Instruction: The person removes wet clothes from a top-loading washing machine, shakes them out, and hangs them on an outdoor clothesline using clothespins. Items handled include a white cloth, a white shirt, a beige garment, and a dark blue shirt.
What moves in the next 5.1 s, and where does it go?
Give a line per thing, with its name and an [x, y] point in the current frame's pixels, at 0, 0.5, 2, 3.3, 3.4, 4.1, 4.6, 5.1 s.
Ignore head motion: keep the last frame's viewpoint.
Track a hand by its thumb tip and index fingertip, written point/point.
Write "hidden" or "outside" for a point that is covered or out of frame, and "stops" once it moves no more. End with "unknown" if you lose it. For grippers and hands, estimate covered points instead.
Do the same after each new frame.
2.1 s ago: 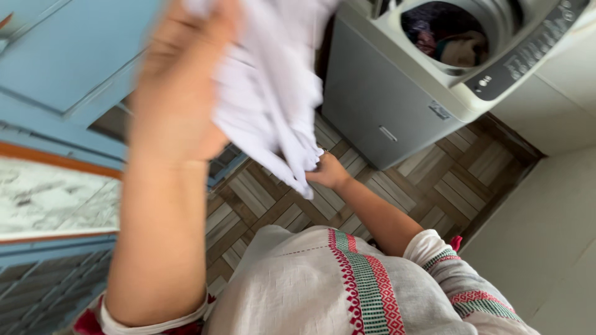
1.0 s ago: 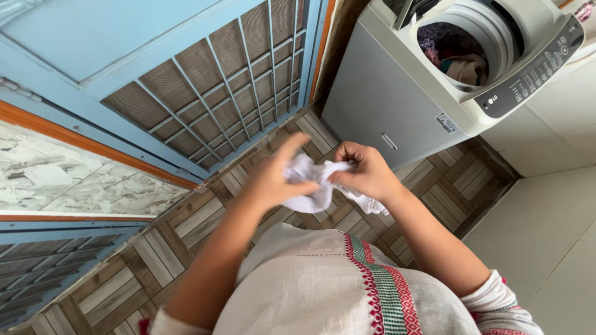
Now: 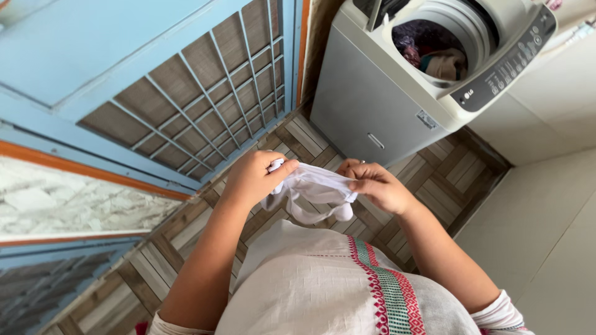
white cloth garment: [315, 189] [311, 185] outside outside outside outside outside outside
left hand: [296, 165]/[280, 176] [285, 176]/[272, 188] outside outside outside outside outside outside
right hand: [349, 186]/[349, 189] [338, 167]/[345, 170] outside outside outside outside outside outside

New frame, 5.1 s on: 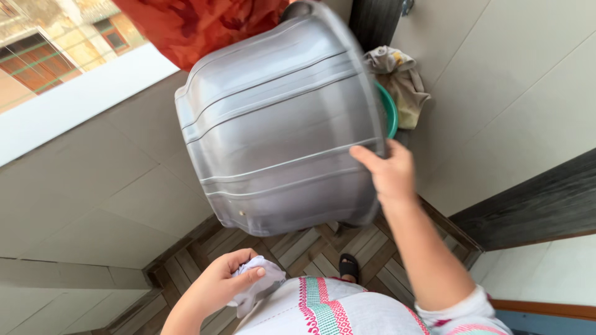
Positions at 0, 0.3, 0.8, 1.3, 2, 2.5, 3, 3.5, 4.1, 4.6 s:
white cloth garment: [256, 282] [261, 263] [305, 210] [320, 161] [275, 132] [211, 179] [128, 245] outside outside outside
grey plastic tub: [284, 126] [382, 64] outside outside outside outside hidden hidden hidden hidden
left hand: [264, 270]/[259, 276] [272, 247]/[268, 250] [312, 200]/[308, 205] [325, 149]/[319, 158] [270, 131]/[271, 126] [171, 235]/[162, 221] outside outside outside outside
right hand: [355, 150]/[361, 143] [474, 70]/[490, 63] [379, 81]/[385, 71] [384, 93]/[383, 81] [301, 129]/[280, 80] [221, 120]/[216, 116] [137, 153]/[127, 150] [38, 229]/[32, 229] outside outside

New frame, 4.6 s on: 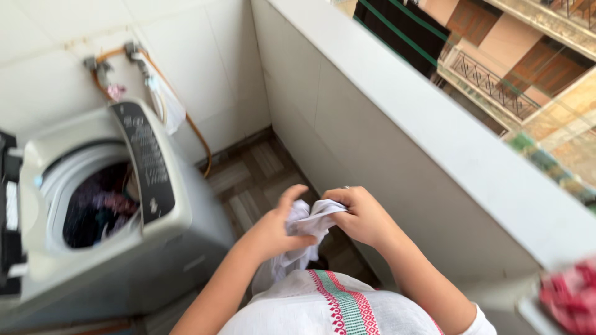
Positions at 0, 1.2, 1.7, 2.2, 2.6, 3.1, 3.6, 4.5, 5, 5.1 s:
white cloth garment: [305, 228] outside outside outside outside outside outside [395, 27] [397, 34] [396, 33]
left hand: [304, 234]/[300, 198] outside outside outside outside outside outside [373, 1]/outside [382, 7]/[375, 13] [380, 5]/[374, 10]
right hand: [334, 211]/[324, 209] [433, 31]/[442, 2] [449, 9]/outside [419, 13]/outside [411, 65]/[421, 76] [408, 11]/outside [486, 7]/[483, 6] [435, 68]/[429, 72] [430, 65]/[435, 72] [431, 58]/[436, 67]

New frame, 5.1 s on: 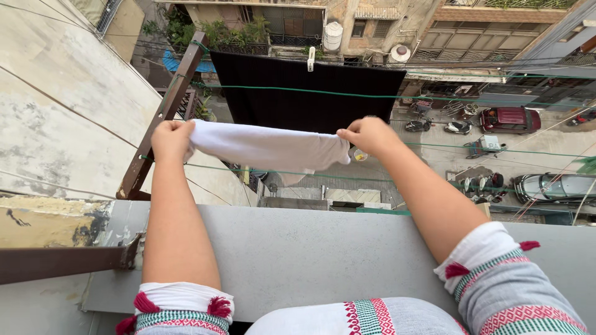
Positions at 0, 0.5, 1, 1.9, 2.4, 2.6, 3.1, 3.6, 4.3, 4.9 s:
white cloth garment: [270, 149] [281, 131] [295, 160] [280, 146] [298, 152] [308, 149] [270, 140] stops
left hand: [194, 124]/[189, 131] [171, 114]/[183, 120] [200, 128]/[200, 130] [197, 137]/[193, 120] [242, 112]/[246, 105] [312, 134]/[315, 130] [458, 196]/[462, 193] [440, 159]/[446, 156] [430, 164]/[435, 161] [431, 162]/[437, 158]
right hand: [341, 136]/[350, 136] [381, 95]/[374, 106] [389, 131]/[391, 127] [372, 131]/[375, 128] [375, 141]/[374, 133] [383, 138]/[386, 129] [517, 159]/[520, 154] [581, 134]/[571, 134] [560, 138]/[554, 137] [574, 124]/[592, 126]

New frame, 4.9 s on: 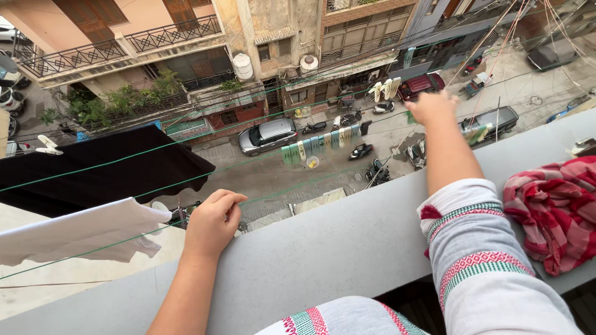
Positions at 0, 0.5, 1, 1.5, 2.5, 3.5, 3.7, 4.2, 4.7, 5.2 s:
green clothespin: hidden [388, 135] [400, 127] [290, 137] [58, 206] outside hidden hidden hidden hidden
left hand: [237, 206]/[243, 200] [244, 201]/[248, 191] [251, 204]/[256, 195] [243, 202]/[242, 195] [73, 270]/[80, 265] [224, 270]/[240, 260] [376, 324]/outside outside outside outside
right hand: [403, 106]/[420, 102] [374, 121]/[388, 124] [404, 121]/[402, 106] [302, 126]/[304, 108] [102, 185]/[107, 175] [364, 306]/[361, 300] outside outside outside outside

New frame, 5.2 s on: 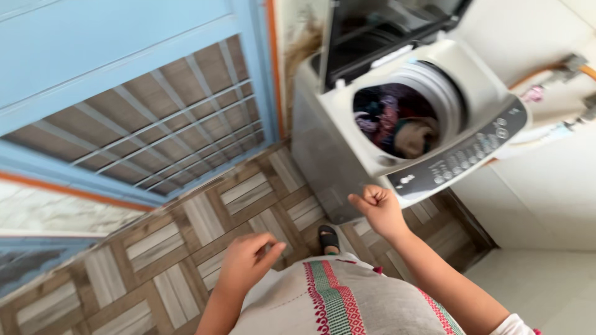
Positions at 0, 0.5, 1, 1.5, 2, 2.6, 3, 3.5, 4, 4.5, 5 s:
beige garment: [413, 137] [413, 137] [403, 119] [398, 130] [439, 85] [436, 100] [414, 108] [481, 53] [467, 83] [318, 144] [319, 155]
dark blue shirt: hidden hidden hidden hidden [423, 103] [441, 103] [407, 135] [496, 107] [433, 67] stops
left hand: [280, 246]/[272, 250] [346, 170]/[340, 127] [341, 178]/[338, 128] [342, 180]/[339, 129] [356, 180]/[355, 134] [350, 168]/[360, 152] [344, 165]/[353, 156] [341, 150]/[349, 139] [354, 169]/[361, 187] [306, 106]/[328, 99] [287, 124]/[313, 130]
right hand: [351, 196]/[377, 205] [420, 129]/[430, 126] [379, 135]/[387, 135] [377, 128]/[386, 137] [455, 95]/[468, 93] [488, 86]/[491, 87] [440, 119]/[443, 117] [590, 14]/[593, 13] [574, 68]/[584, 38] [361, 235]/[345, 207] [354, 228]/[349, 193]

